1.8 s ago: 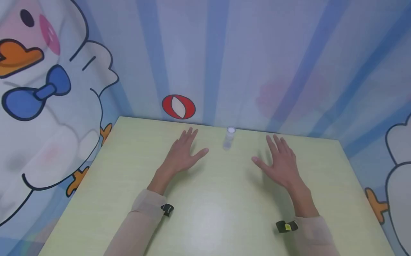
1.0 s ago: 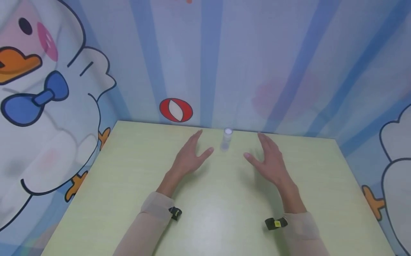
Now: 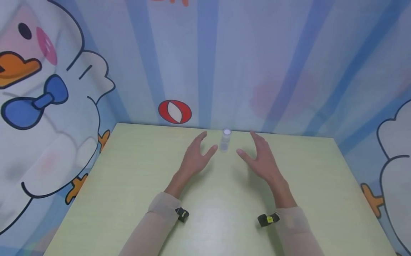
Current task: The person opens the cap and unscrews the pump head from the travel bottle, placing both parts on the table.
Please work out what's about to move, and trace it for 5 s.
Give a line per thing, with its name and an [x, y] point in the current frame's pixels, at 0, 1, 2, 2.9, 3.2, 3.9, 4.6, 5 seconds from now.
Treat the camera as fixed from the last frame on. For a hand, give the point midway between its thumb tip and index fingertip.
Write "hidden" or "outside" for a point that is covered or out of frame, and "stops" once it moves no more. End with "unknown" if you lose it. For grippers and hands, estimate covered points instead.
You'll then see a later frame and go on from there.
small clear travel bottle: [225, 144] [225, 144] [225, 142] [225, 142] [224, 143] [217, 147] [213, 151] [212, 151]
clear plastic cap: [227, 134] [227, 134] [226, 134] [227, 134] [225, 135] [218, 139] [213, 141] [213, 141]
white pump head: [227, 134] [227, 134] [226, 134] [227, 135] [225, 136] [218, 139] [213, 141] [213, 142]
left hand: [211, 138] [218, 138] [222, 138] [224, 138] [224, 138] [218, 142] [213, 144] [213, 145]
right hand: [242, 139] [233, 135] [231, 135] [227, 137] [226, 138] [220, 142] [216, 145] [216, 145]

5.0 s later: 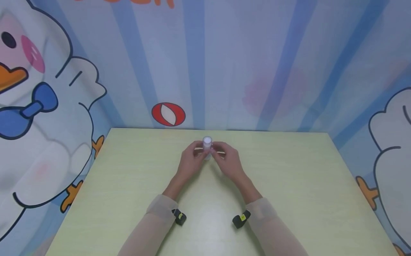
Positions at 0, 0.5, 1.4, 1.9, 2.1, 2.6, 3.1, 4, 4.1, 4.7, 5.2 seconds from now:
right hand: [210, 145] [208, 140] [205, 141] [206, 141] [206, 141] [205, 141] [206, 140] stops

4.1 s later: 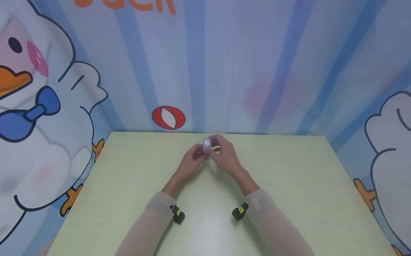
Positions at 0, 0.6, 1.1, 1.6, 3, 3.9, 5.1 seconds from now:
clear plastic cap: [207, 143] [206, 143] [207, 140] [208, 139] [215, 136] [219, 138] [218, 145]
right hand: [206, 142] [206, 142] [206, 140] [207, 138] [214, 136] [217, 138] [216, 145]

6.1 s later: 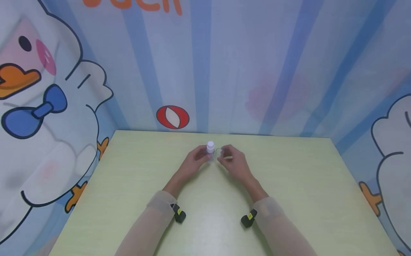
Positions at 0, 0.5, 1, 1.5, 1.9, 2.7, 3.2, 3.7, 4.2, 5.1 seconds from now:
right hand: [218, 152] [218, 154] [218, 154] [218, 155] [218, 155] [211, 144] stops

